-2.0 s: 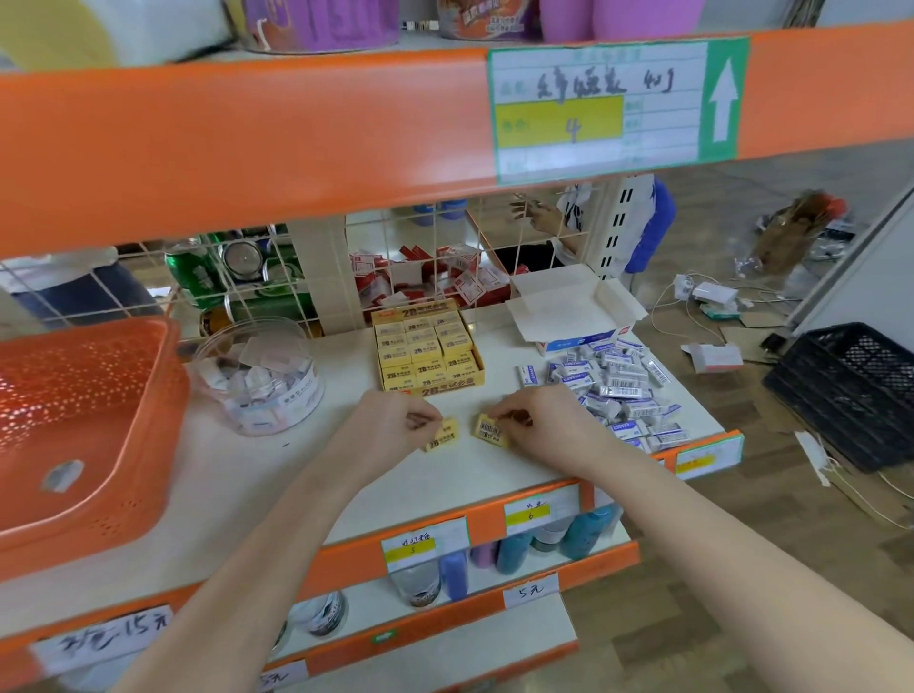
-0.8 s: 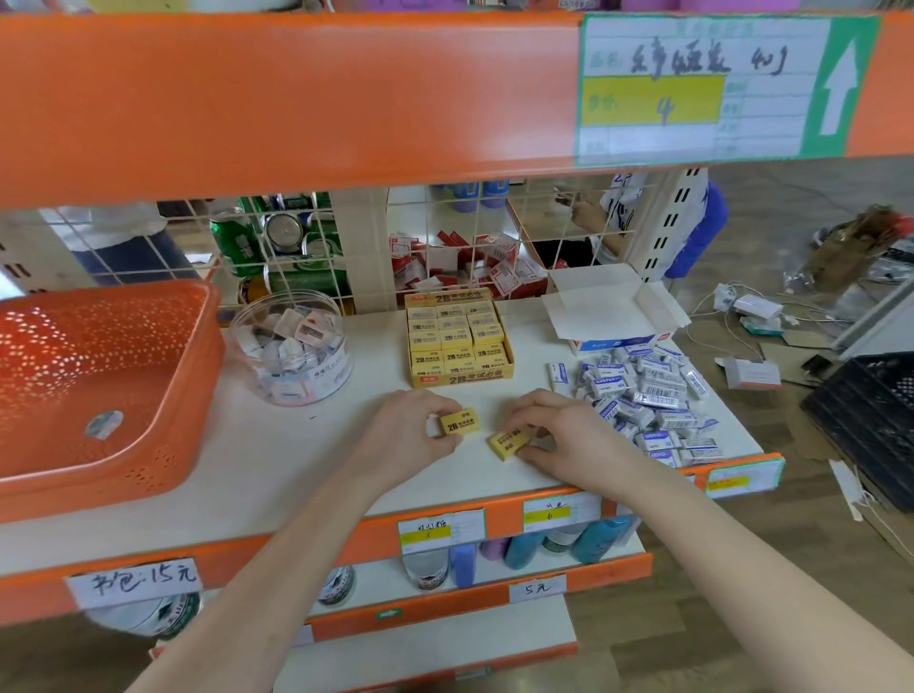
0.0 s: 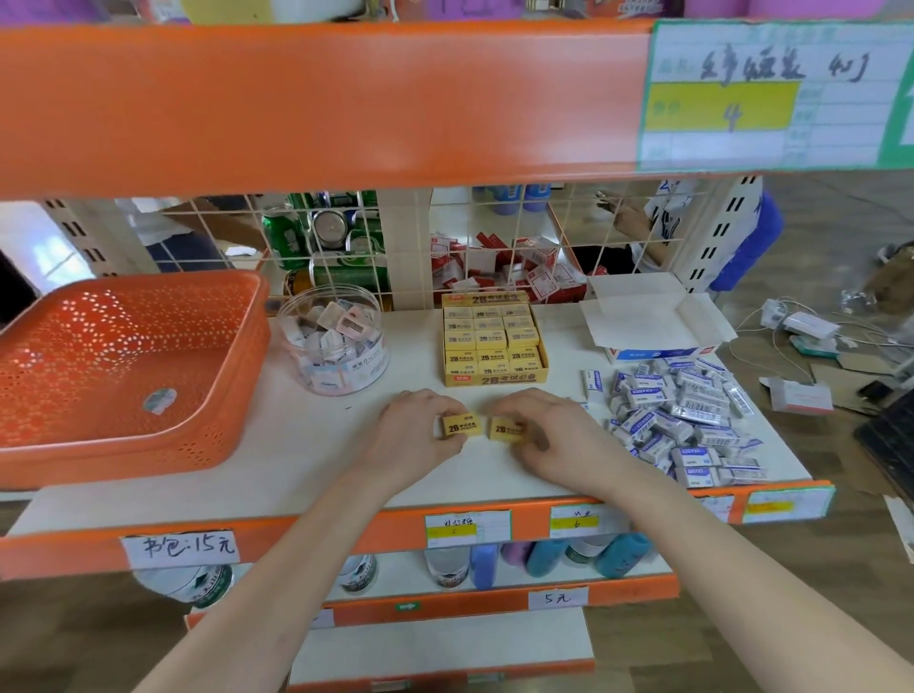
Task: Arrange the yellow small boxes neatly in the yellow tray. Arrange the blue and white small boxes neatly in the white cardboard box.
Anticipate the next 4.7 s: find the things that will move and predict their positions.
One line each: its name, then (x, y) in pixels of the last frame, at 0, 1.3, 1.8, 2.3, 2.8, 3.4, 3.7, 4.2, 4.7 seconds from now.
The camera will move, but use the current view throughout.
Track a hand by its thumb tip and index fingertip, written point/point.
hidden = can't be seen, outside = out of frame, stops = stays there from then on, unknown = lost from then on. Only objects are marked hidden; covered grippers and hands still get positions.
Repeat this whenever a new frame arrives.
small yellow eraser box: (461, 424) (460, 351) (429, 381) stops
small yellow eraser box: (507, 429) (493, 350) (465, 380) stops
yellow cardboard tray: (493, 340) (493, 340) (492, 341) (486, 343) (460, 359) stops
left hand: (464, 430)/(467, 406) (458, 356)/(464, 340) (466, 360)/(451, 317) (464, 364)/(448, 320) (426, 384)/(428, 336) (429, 382)/(428, 345) (498, 370)/(507, 333) (679, 388)/(662, 360) (651, 395)/(645, 371)
right hand: (521, 444)/(486, 409) (500, 349)/(493, 341) (536, 331)/(534, 331) (538, 347)/(525, 338) (514, 367)/(505, 349) (490, 373)/(482, 361) (577, 358)/(563, 349) (739, 389)/(720, 368) (718, 403)/(693, 373)

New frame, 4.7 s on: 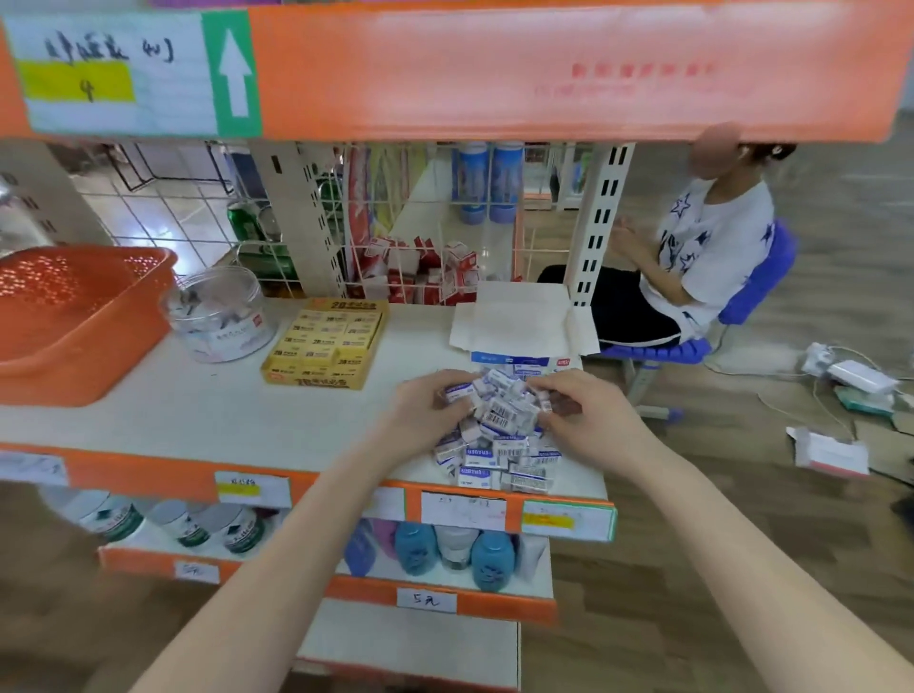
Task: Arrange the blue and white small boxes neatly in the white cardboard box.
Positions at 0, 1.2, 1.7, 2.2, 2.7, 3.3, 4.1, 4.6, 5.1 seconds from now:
small blue and white eraser box: hidden hidden hidden hidden (475, 402) (475, 411) (438, 359) (493, 318) (496, 323)
small blue and white eraser box: hidden hidden (520, 391) (515, 395) (526, 387) (516, 400) (510, 389) (529, 321) (518, 324)
left hand: (467, 394)/(475, 371) (457, 394)/(471, 376) (434, 381)/(441, 355) (436, 383)/(452, 365) (458, 403)/(475, 383) (472, 415)/(477, 398) (445, 373)/(442, 348) (496, 323)/(495, 309) (474, 313)/(479, 312)
right hand: (540, 411)/(522, 378) (532, 404)/(521, 379) (525, 403)/(520, 374) (521, 403)/(511, 372) (521, 397)/(515, 361) (513, 407)/(500, 376) (513, 397)/(498, 372) (546, 316)/(535, 314) (534, 317)/(522, 319)

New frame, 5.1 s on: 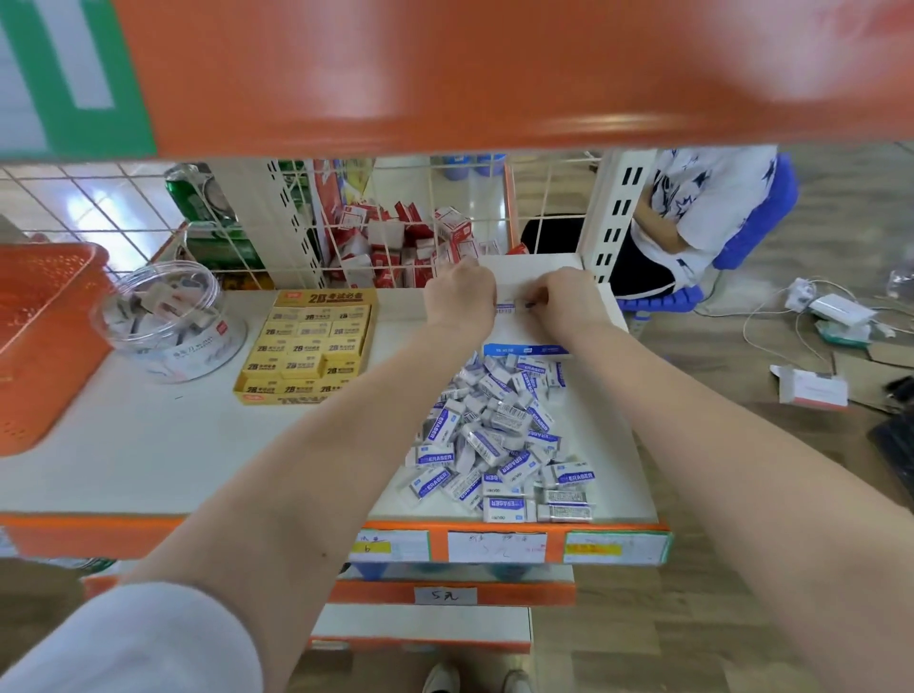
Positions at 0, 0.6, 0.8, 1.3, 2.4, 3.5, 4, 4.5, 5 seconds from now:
small blue and white eraser box: hidden hidden (473, 357) (467, 372) (462, 339) (506, 314) (506, 318) (499, 321) (499, 321)
small blue and white eraser box: hidden hidden hidden (503, 364) (546, 345) (563, 305) (569, 304) stops
left hand: (479, 299)/(483, 296) (444, 312)/(457, 294) (475, 366)/(473, 345) (458, 381)/(462, 357) (460, 347)/(462, 308) (492, 311)/(494, 309) (478, 306)/(493, 312) (419, 340)/(437, 328) (434, 410)/(435, 377)
right hand: (547, 298)/(533, 300) (562, 326)/(533, 323) (508, 369)/(504, 362) (526, 357)/(509, 352) (539, 353)/(531, 328) (574, 296)/(568, 292) (583, 298)/(554, 290) (572, 305)/(561, 297) (444, 407)/(427, 382)

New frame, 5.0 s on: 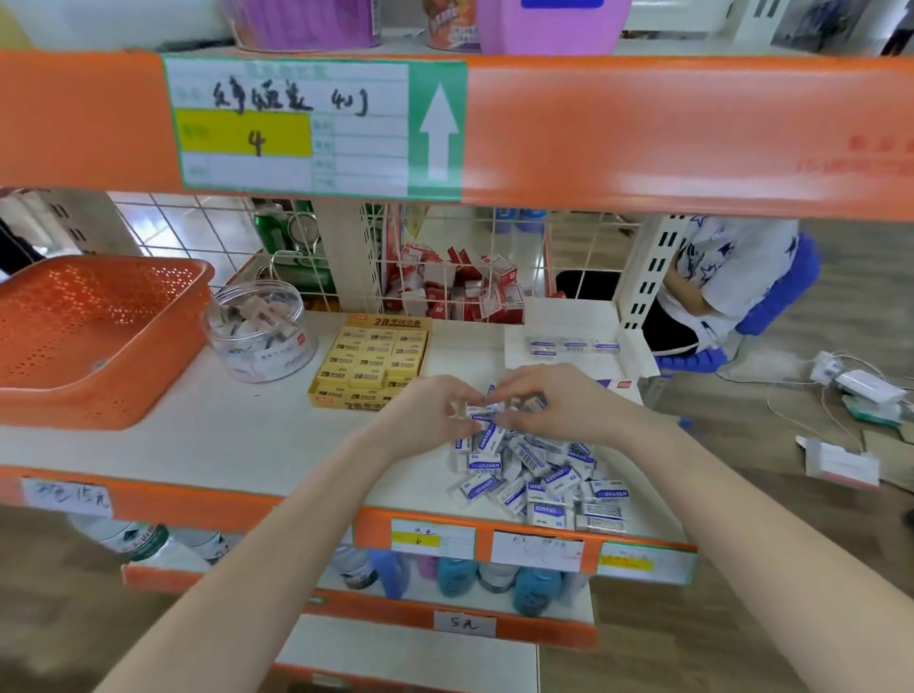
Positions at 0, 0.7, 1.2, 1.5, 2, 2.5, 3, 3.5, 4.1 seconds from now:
small blue and white eraser box: (478, 412) (476, 410) (513, 398) (526, 417) (526, 415) (534, 384) (584, 349) (572, 351) (573, 350)
small blue and white eraser box: hidden (540, 409) (561, 384) (559, 402) (559, 409) (579, 377) (599, 335) (601, 348) (604, 348)
left hand: (484, 422)/(485, 394) (469, 415)/(475, 395) (513, 410)/(521, 374) (525, 429)/(538, 397) (528, 418)/(537, 395) (530, 392)/(546, 362) (576, 354)/(582, 340) (562, 353)/(563, 344) (564, 351)/(564, 347)
right hand: (495, 418)/(480, 397) (519, 420)/(506, 412) (559, 390)/(541, 367) (553, 420)/(550, 411) (563, 425)/(550, 426) (583, 387)/(569, 373) (609, 337)/(601, 331) (625, 341)/(611, 336) (626, 346)/(603, 347)

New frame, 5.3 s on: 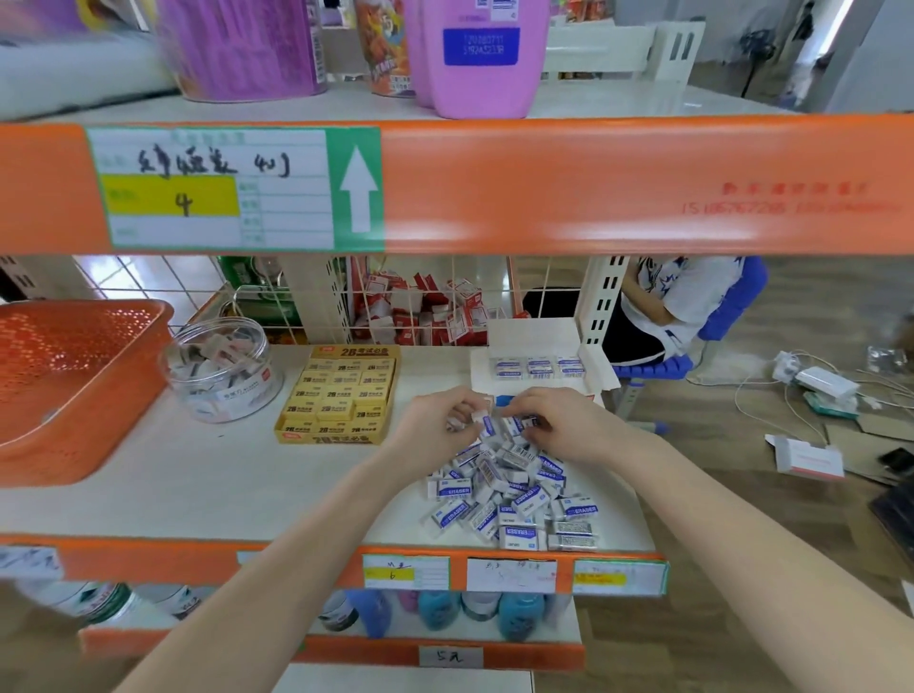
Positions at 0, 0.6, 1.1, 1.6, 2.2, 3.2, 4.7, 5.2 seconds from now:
small blue and white eraser box: (481, 420) (458, 412) (479, 379) (515, 375) (513, 378) stops
small blue and white eraser box: (514, 424) (513, 427) (544, 384) (575, 376) (545, 377) stops
small blue and white eraser box: hidden hidden hidden hidden hidden hidden (468, 411) (511, 373)
small blue and white eraser box: hidden hidden hidden hidden hidden hidden (538, 414) (573, 368)
left hand: (478, 424)/(485, 407) (459, 417)/(457, 398) (486, 376)/(488, 356) (522, 387)/(515, 366) (504, 377)/(511, 369) (483, 368)/(493, 365) (471, 414)/(467, 400) (504, 377)/(511, 357)
right hand: (530, 426)/(495, 408) (512, 426)/(490, 417) (555, 387)/(545, 372) (591, 379)/(580, 365) (561, 372)/(560, 383) (554, 383)/(532, 378) (546, 417)/(535, 407) (580, 371)/(566, 351)

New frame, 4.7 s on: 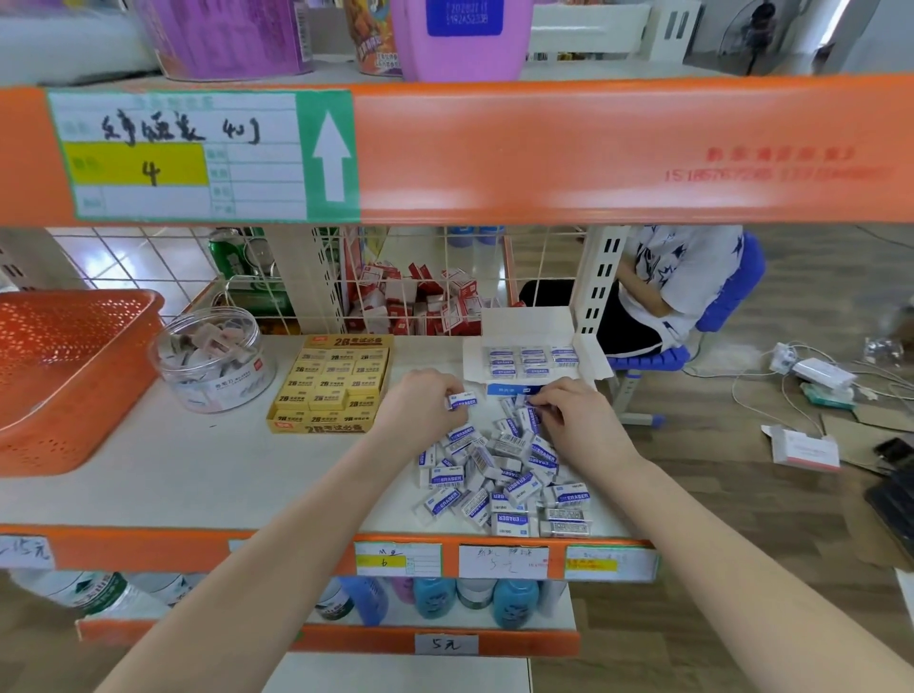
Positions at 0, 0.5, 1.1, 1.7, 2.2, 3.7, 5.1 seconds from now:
small blue and white eraser box: (461, 400) (505, 361) (507, 376) (508, 373) (506, 379) stops
small blue and white eraser box: (531, 402) (567, 356) (559, 362) stops
left hand: (464, 403)/(460, 389) (498, 365)/(505, 345) (492, 373)/(495, 364) (489, 368)/(495, 368) (481, 369)/(483, 369) (464, 438)/(455, 400) (507, 423)/(500, 395)
right hand: (540, 405)/(529, 395) (574, 359)/(560, 340) (574, 364)/(559, 368) (570, 365)/(559, 366) (578, 365)/(559, 364) (529, 456)/(552, 380) (539, 436)/(536, 411)

